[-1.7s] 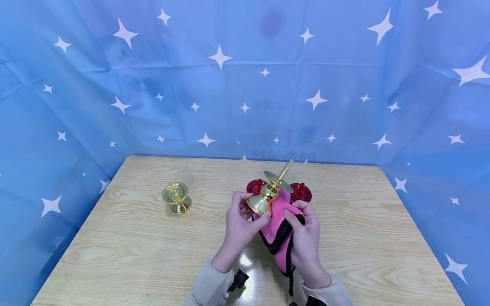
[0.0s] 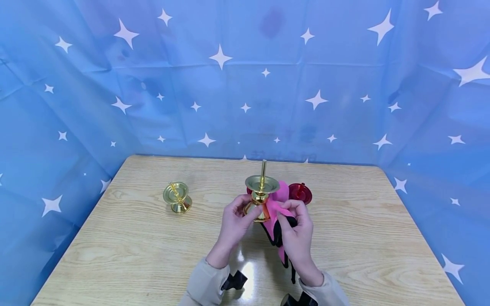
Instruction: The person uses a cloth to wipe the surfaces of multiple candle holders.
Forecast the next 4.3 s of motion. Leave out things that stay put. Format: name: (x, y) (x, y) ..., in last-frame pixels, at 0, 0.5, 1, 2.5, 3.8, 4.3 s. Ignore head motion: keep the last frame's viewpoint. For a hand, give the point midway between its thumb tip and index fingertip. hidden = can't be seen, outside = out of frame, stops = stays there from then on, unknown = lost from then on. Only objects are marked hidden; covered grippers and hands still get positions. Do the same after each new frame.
gold candle holder: (260, 195) (257, 196) (246, 191) (222, 186) stops
pink cloth with black trim: (278, 220) (279, 218) (277, 228) (304, 242) stops
left hand: (266, 204) (265, 206) (255, 200) (230, 192) (230, 195) (226, 197)
right hand: (286, 210) (284, 211) (290, 221) (331, 222) stops

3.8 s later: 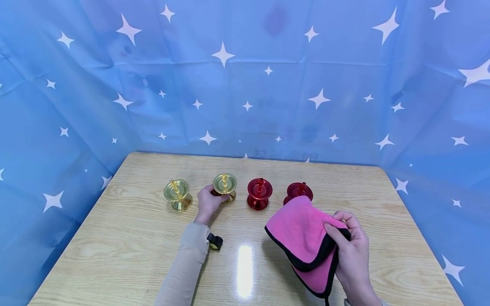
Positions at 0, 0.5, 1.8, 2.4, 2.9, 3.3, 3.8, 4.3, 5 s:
left hand: (231, 193) (226, 195) (197, 208) (184, 203) (185, 199) (185, 199) (184, 198) (185, 196) (189, 194)

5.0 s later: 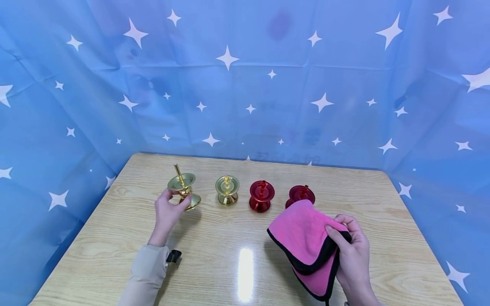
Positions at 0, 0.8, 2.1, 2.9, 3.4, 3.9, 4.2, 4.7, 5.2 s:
gold candle holder: (185, 190) (196, 189) (222, 194) (240, 197) (253, 202) (257, 203) (261, 203) (268, 205) (267, 206)
pink cloth with black trim: (307, 244) (307, 245) (306, 238) (296, 218) (288, 211) (285, 209) (286, 215) stops
left hand: (192, 195) (203, 194) (227, 202) (244, 203) (257, 208) (261, 208) (265, 206) stops
right hand: (336, 224) (336, 224) (338, 218) (327, 200) (315, 189) (298, 190) (288, 194) (292, 195) (301, 190)

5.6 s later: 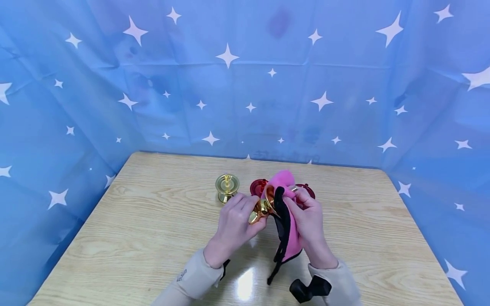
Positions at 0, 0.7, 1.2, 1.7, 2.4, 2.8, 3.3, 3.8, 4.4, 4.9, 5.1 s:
gold candle holder: (265, 206) (266, 204) (266, 205) (266, 205) (262, 203) (261, 201) (261, 200) (265, 203) (264, 199) (277, 221) (276, 219)
pink cloth with black trim: (286, 215) (286, 214) (290, 210) (287, 209) (284, 209) (285, 211) (287, 212) (285, 213) (280, 228) (280, 223) (281, 221)
left hand: (267, 206) (269, 205) (270, 207) (271, 207) (267, 204) (267, 202) (268, 202) (271, 205) (268, 204) (282, 228) (281, 225)
right hand: (291, 195) (294, 193) (306, 187) (297, 193) (298, 201) (295, 207) (300, 208) (300, 195) (298, 199) (296, 201) (294, 198)

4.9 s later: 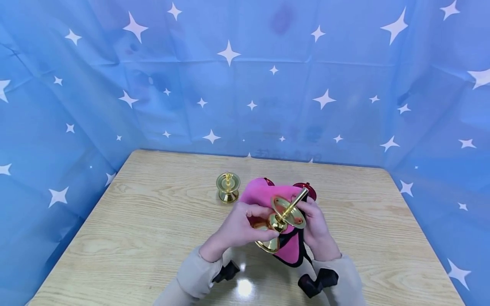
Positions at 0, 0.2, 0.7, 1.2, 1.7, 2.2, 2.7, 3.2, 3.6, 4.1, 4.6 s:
gold candle holder: (279, 221) (278, 218) (272, 199) (264, 187) (269, 192) (275, 192) (280, 191) (287, 190) (280, 185) (276, 183) (274, 184)
left hand: (284, 227) (283, 225) (279, 208) (271, 194) (276, 200) (282, 192) (279, 200) (282, 200) (278, 199) (272, 196) (266, 194)
right hand: (298, 200) (296, 198) (292, 199) (289, 208) (288, 208) (292, 203) (297, 203) (302, 201) (298, 205) stops

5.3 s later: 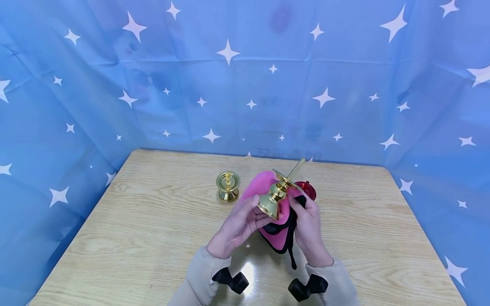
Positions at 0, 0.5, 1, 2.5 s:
gold candle holder: (278, 191) (277, 187) (270, 181) (261, 193)
right hand: (293, 192) (294, 193) (296, 196) (287, 203)

